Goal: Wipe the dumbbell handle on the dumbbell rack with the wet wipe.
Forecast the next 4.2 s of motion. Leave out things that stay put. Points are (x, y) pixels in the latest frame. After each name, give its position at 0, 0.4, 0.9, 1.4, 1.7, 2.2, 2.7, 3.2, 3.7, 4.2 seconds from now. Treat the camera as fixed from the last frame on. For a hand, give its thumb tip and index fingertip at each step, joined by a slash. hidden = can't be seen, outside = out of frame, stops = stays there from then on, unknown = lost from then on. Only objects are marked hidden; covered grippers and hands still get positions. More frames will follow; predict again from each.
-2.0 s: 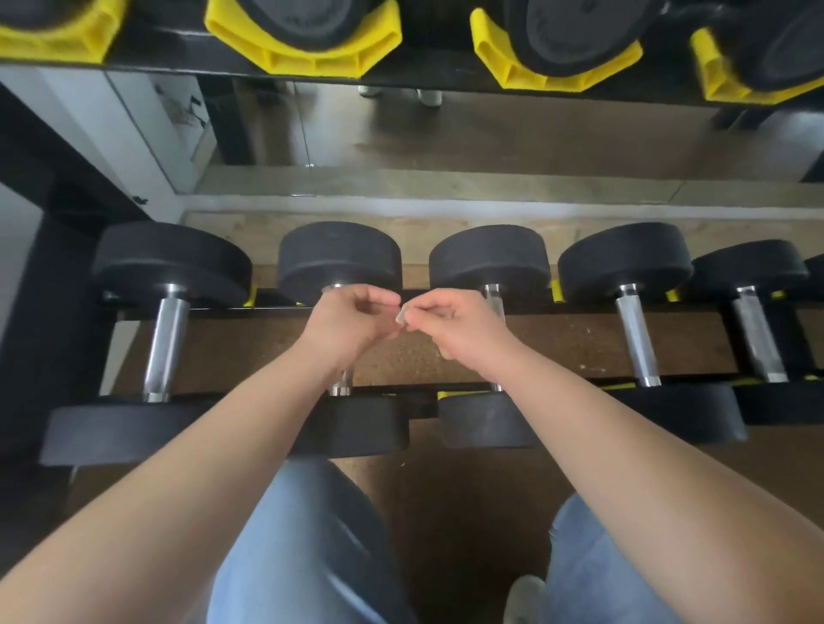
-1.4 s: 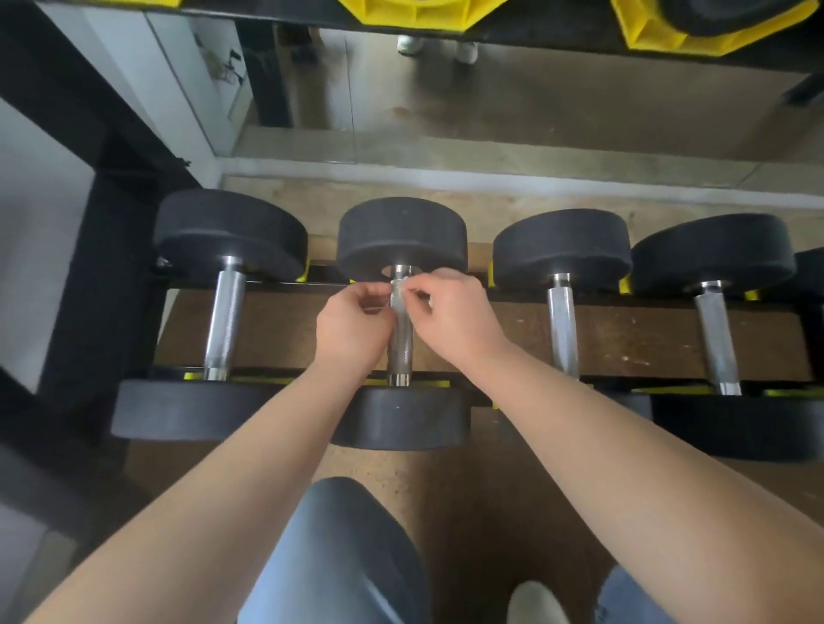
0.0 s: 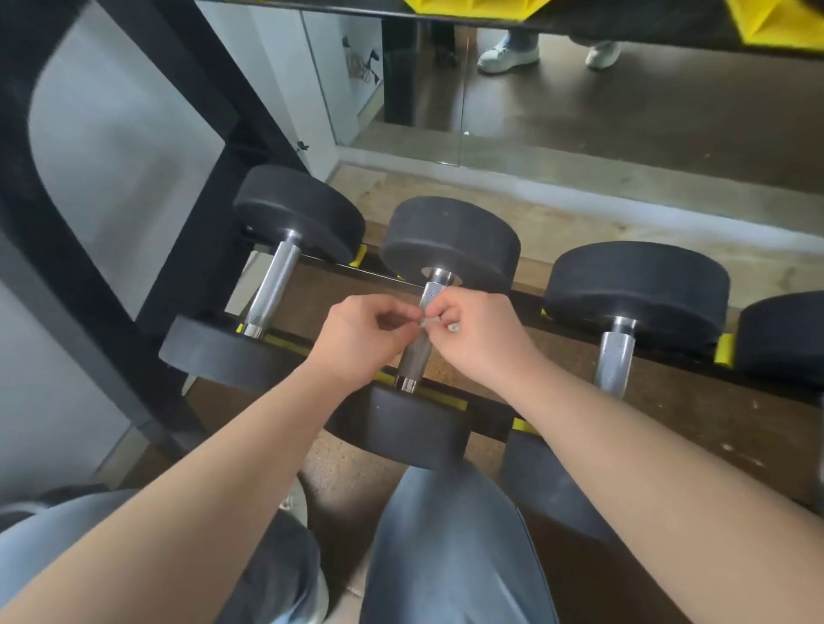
small white wet wipe: (427, 323) (425, 317) (430, 380) (429, 379) (428, 379) (427, 378) (419, 382) (455, 336) (441, 341) hidden
left hand: (414, 324)/(423, 314) (386, 326)/(418, 306) (396, 315)/(420, 309) (401, 314)/(421, 308) (400, 316)/(419, 312) (399, 312)/(419, 306) (399, 312)/(418, 307) (391, 313)/(415, 307) (391, 319)/(414, 317) (386, 324)/(413, 321)
right hand: (430, 319)/(426, 315) (424, 313)/(424, 306) (435, 380)/(435, 378) (441, 354)/(424, 340) (435, 382)/(414, 376) (431, 387)/(420, 381) (427, 387)/(429, 381) (419, 354)/(424, 351) (424, 342)/(415, 346) (434, 291)/(428, 292)

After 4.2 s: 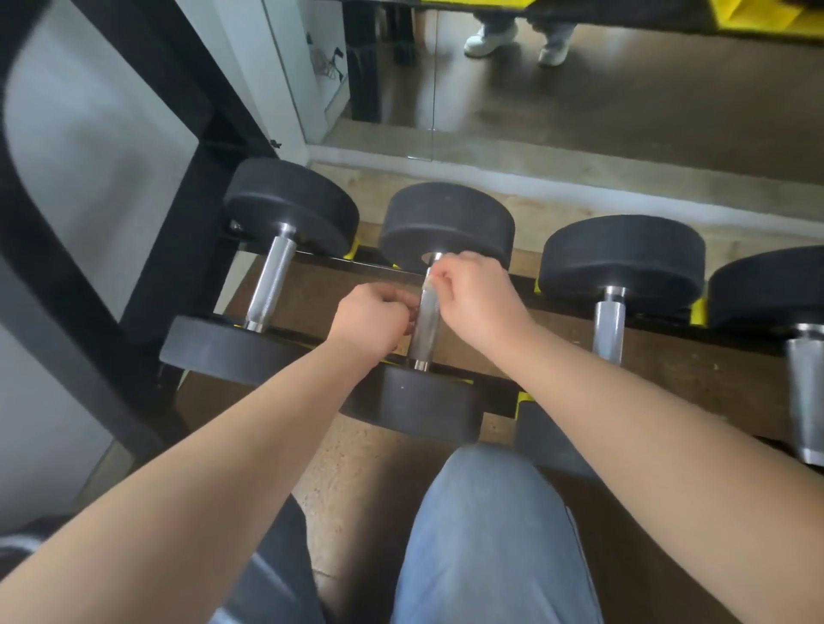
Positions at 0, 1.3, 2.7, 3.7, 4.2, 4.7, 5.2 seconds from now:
small white wet wipe: hidden (427, 301) (418, 278) hidden hidden hidden (417, 292)
left hand: (394, 310)/(419, 305) (400, 309)/(422, 304) (414, 278)/(413, 271) (423, 312)/(432, 305) (433, 300)/(445, 297) (423, 293)/(434, 289) (415, 292)/(423, 290)
right hand: (439, 274)/(432, 276) (411, 293)/(405, 296) (439, 286)/(429, 269) (434, 313)/(437, 315) (462, 325)/(455, 310) (479, 329)/(461, 318) (472, 318)/(461, 329)

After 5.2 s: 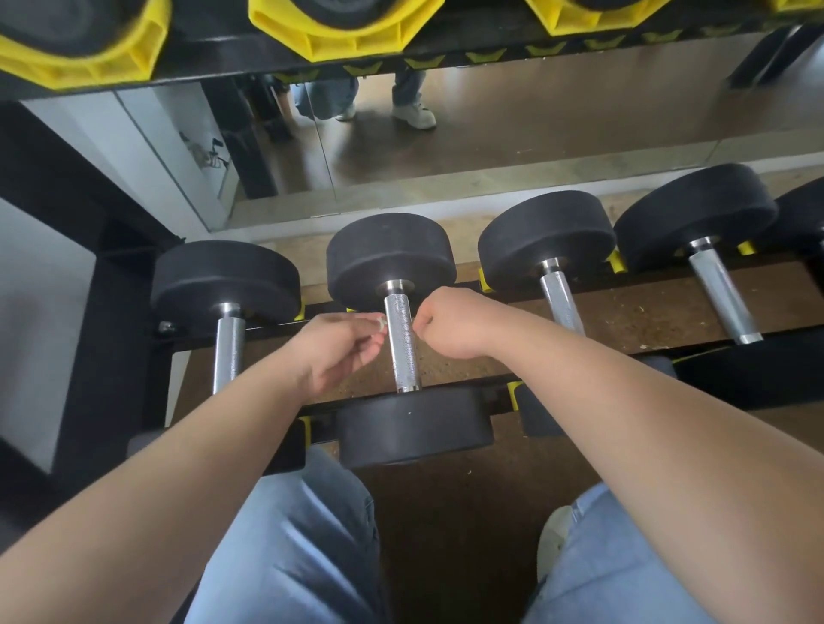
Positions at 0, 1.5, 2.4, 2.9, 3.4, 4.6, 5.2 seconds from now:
small white wet wipe: (382, 324) (405, 385) (399, 328) (423, 340) (377, 368) (213, 333) (233, 325)
left hand: (381, 325)/(388, 321) (399, 379)/(399, 382) (395, 323)/(387, 315) (383, 329)/(388, 324) (365, 335)/(383, 327) (180, 378)/(210, 356) (173, 375)/(212, 354)
right hand: (445, 326)/(441, 339) (430, 321)/(423, 334) (392, 316)/(390, 311) (410, 363)/(407, 365) (385, 359)/(380, 366) (225, 326)/(224, 338) (237, 316)/(231, 328)

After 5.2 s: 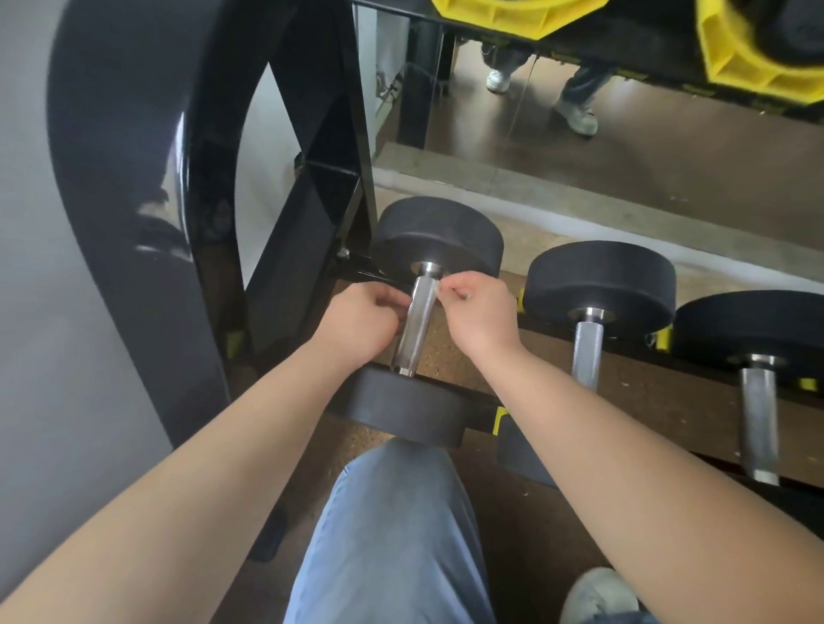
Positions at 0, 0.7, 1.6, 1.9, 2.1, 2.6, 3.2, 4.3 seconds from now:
small white wet wipe: (438, 289) (440, 324) (436, 317) (426, 347) (398, 312) (413, 294) (412, 325) (397, 342)
left hand: (385, 318)/(414, 310) (385, 317)/(409, 313) (413, 326)/(427, 324) (403, 347)/(417, 347) (397, 315)/(414, 307) (415, 294)/(416, 290) (417, 326)/(417, 322) (394, 353)/(393, 350)
right hand: (446, 283)/(434, 291) (436, 325)/(436, 314) (445, 314)/(436, 306) (447, 322)/(433, 313) (442, 343)/(434, 335) (445, 332)/(434, 324) (443, 314)/(430, 302) (438, 328)/(427, 317)

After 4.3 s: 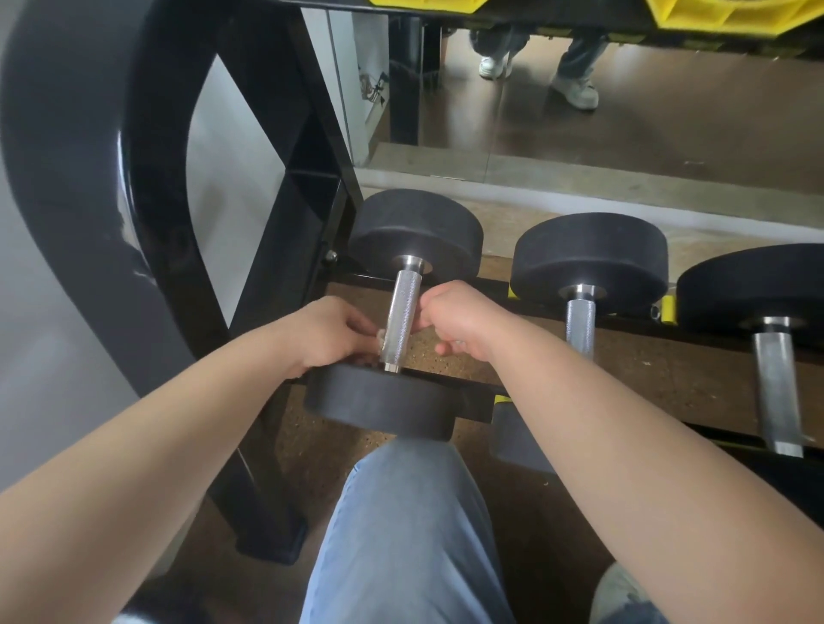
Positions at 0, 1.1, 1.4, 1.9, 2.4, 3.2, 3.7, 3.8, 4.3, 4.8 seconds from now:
small white wet wipe: (382, 338) (394, 275) (384, 308) (390, 350) (404, 301) (400, 322) (408, 321) stops
left hand: (380, 349)/(380, 347) (389, 279)/(396, 280) (381, 312)/(383, 311) (405, 337)/(394, 338) (389, 297)/(400, 289) (376, 317)/(398, 305) (376, 315)/(398, 315) (372, 314)/(397, 315) (364, 310)/(385, 308) (340, 313)/(366, 307)
right hand: (422, 321)/(411, 310) (440, 295)/(427, 285) (436, 304)/(424, 304) (421, 314)/(407, 300) (417, 301)/(413, 304) (415, 310)/(416, 314) (416, 363)/(412, 356) (414, 347)/(410, 335) (424, 312)/(416, 306) (404, 351)/(416, 360)

